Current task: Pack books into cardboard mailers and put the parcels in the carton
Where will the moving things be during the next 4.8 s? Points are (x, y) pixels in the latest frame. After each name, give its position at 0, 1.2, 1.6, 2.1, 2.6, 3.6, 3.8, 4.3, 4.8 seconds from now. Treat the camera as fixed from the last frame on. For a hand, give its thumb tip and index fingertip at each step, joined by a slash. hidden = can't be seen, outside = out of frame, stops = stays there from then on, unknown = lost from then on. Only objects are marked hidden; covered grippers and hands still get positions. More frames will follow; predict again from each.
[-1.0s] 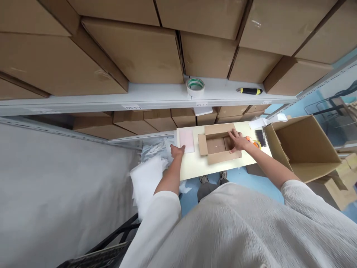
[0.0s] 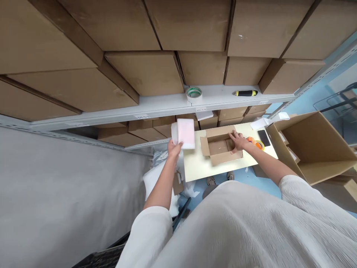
pink book in white foam sleeve: (185, 134) (227, 146) (227, 146) hidden hidden hidden hidden hidden hidden
orange and blue tape dispenser: (255, 144) (255, 144) (255, 144) (255, 144) (255, 144) (254, 142) (254, 141) (253, 132) (229, 137)
left hand: (183, 142)/(179, 139) (202, 150)/(199, 139) (213, 161)/(210, 145) (216, 149)/(216, 143) stops
right hand: (229, 154)/(228, 132) (245, 133)/(242, 130) (235, 137)/(234, 128) (238, 138)/(236, 139) (261, 145)/(260, 143) (249, 149)/(251, 147) (251, 146)/(253, 146) (257, 134)/(254, 133) (234, 135)/(231, 136)

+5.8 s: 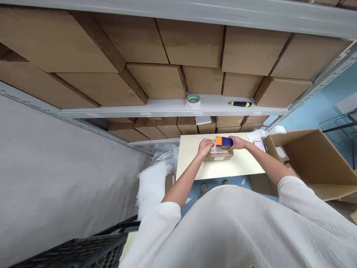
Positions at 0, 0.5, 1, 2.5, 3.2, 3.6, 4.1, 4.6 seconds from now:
orange and blue tape dispenser: (224, 141) (221, 144) (220, 142) (215, 143) (216, 144) (234, 142) (250, 144) (245, 146)
left hand: (215, 142)/(211, 141) (210, 146)/(205, 140) (197, 145)/(190, 141) (203, 150)/(201, 146) (210, 155)/(209, 142) stops
right hand: (228, 150)/(228, 143) (230, 150)/(227, 144) (230, 147)/(226, 141) (227, 148)/(224, 142) (228, 149)/(223, 143) (244, 147)/(239, 141) (259, 149)/(254, 144) (252, 151)/(247, 145)

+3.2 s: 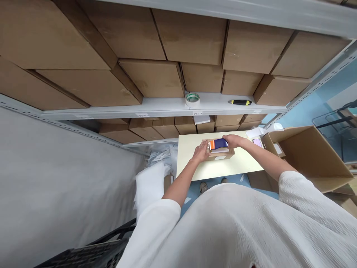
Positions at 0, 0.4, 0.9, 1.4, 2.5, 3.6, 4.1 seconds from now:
orange and blue tape dispenser: (218, 144) (235, 141) (249, 143) (243, 145) (249, 138) (215, 100) (215, 100)
right hand: (229, 148)/(224, 142) (245, 146)/(240, 140) (258, 146)/(253, 142) (252, 149)/(247, 143) (251, 140)/(253, 142) (219, 106)/(218, 101) (219, 105)/(218, 98)

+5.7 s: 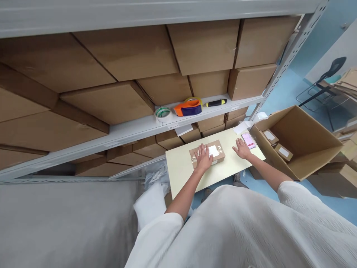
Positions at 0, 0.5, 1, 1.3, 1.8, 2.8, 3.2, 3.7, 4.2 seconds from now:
white shipping label: hidden (241, 126) (241, 125) (240, 125) (240, 124) (241, 124) (240, 124) (237, 125) (230, 125)
left hand: (211, 155)/(208, 146) (238, 139)/(236, 134) (243, 132)/(240, 129) (242, 131)/(241, 128) (242, 131)/(241, 129) (241, 127)/(239, 123) (239, 128)/(238, 124) (231, 129)/(231, 126) (224, 131)/(225, 127)
right hand: (232, 147)/(235, 140) (249, 129)/(248, 127) (245, 126)/(244, 124) (246, 125)/(244, 125) (246, 126)/(243, 124) (241, 127)/(239, 127) (242, 126)/(239, 127) (248, 125)/(247, 125) (249, 127)/(248, 126)

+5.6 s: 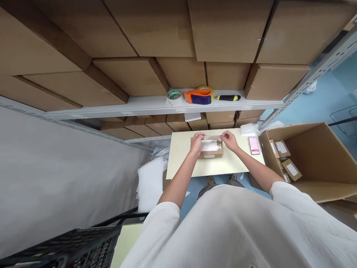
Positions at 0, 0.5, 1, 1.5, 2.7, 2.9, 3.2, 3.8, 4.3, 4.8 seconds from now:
small cardboard mailer box: (211, 148) (211, 148) (211, 148) (207, 147) (209, 147) (209, 147) (208, 148) (209, 148) (215, 147) (250, 158)
white shipping label: (213, 138) (207, 142) (207, 146) (207, 146) (209, 146) (209, 146) (209, 146) (210, 147) (215, 146) (251, 158)
left hand: (203, 136)/(204, 134) (199, 143)/(195, 139) (199, 147)/(199, 142) (199, 147)/(200, 141) (203, 158)/(204, 139) (203, 158)/(206, 138) (203, 159)/(207, 138) (203, 159)/(207, 139) (207, 159)/(213, 138) (239, 166)/(253, 148)
right hand: (221, 136)/(222, 137) (215, 142)/(216, 139) (216, 146)/(216, 140) (216, 146)/(215, 140) (214, 155)/(215, 139) (214, 157)/(214, 139) (214, 158)/(216, 140) (215, 153)/(224, 141) (219, 159)/(221, 139) (252, 173)/(258, 150)

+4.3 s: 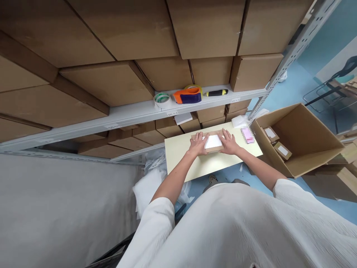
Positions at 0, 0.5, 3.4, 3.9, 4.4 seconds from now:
small cardboard mailer box: (212, 142) (247, 144) (264, 153) stops
white shipping label: (213, 141) (248, 144) (264, 153) stops
left hand: (207, 155)/(208, 134) (238, 154)/(248, 135) (262, 150)/(262, 149) stops
right hand: (219, 153)/(217, 133) (252, 158)/(252, 136) (265, 157)/(269, 159) unknown

